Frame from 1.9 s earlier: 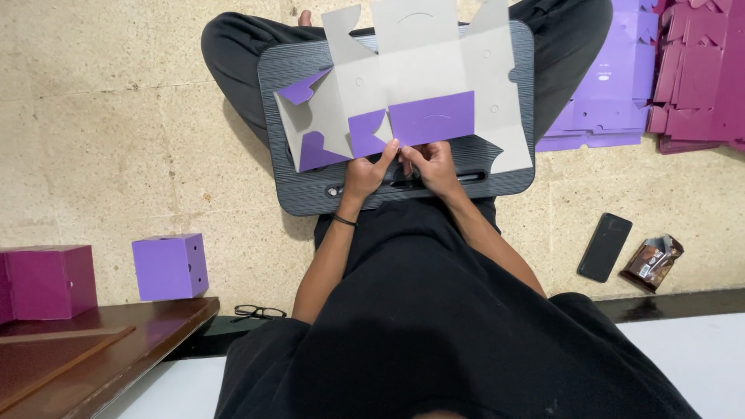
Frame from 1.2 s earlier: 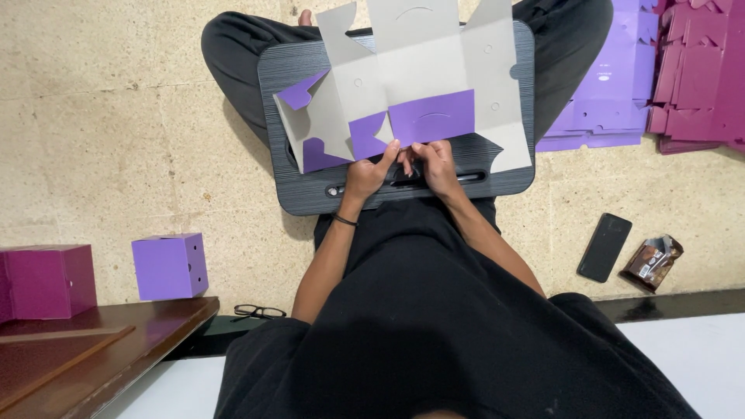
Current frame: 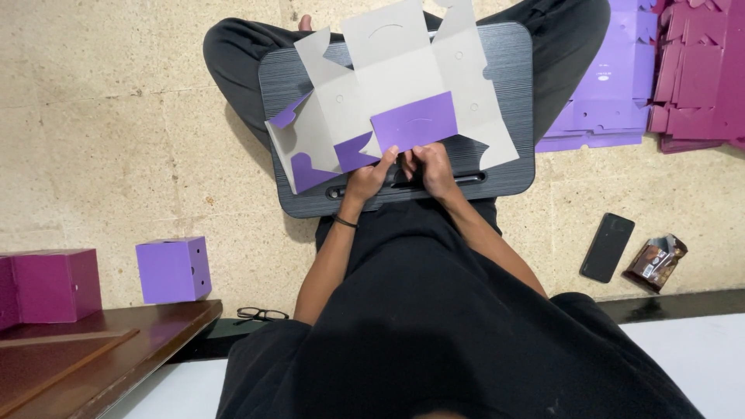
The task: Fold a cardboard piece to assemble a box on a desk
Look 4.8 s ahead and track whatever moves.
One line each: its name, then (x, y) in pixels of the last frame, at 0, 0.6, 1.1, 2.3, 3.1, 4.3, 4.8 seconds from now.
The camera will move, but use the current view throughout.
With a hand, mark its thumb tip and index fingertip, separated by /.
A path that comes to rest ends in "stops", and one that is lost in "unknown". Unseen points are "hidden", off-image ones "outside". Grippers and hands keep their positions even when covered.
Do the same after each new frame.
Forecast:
purple and grey cardboard box blank: (393, 88) (390, 86) (387, 86) (382, 84) (348, 90) (338, 106) (335, 112)
left hand: (403, 152)/(398, 149) (402, 151)/(395, 138) (397, 147)/(394, 156) (394, 146)/(390, 158) (377, 141)/(381, 156) (409, 149)/(396, 145) (404, 145)/(401, 168)
right hand: (415, 147)/(407, 165) (421, 141)/(410, 161) (430, 136)/(414, 158) (444, 131)/(421, 151) (409, 148)/(391, 156) (403, 147)/(401, 154) (406, 145)/(403, 164)

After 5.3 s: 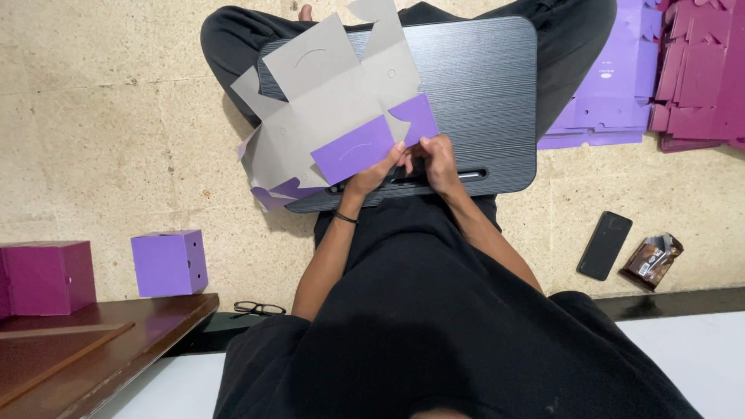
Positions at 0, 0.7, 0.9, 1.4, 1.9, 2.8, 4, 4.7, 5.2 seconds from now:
purple and grey cardboard box blank: (335, 107) (339, 113) (365, 99) (428, 72) (458, 135) (479, 151) (468, 89) stops
left hand: (413, 141)/(413, 163) (396, 162)/(394, 150) (393, 171)/(388, 174) (375, 129)/(365, 104) (379, 145)/(381, 130) (406, 149)/(405, 156) (400, 140)/(400, 146) (399, 140)/(396, 150) (401, 141)/(396, 153)
right hand: (418, 133)/(403, 163) (463, 115)/(438, 110) (483, 108)/(462, 103) (435, 139)/(427, 146) (373, 189)/(413, 163) (412, 134)/(420, 154) (402, 159)/(403, 167) (398, 159)/(398, 169) (405, 154)/(401, 173)

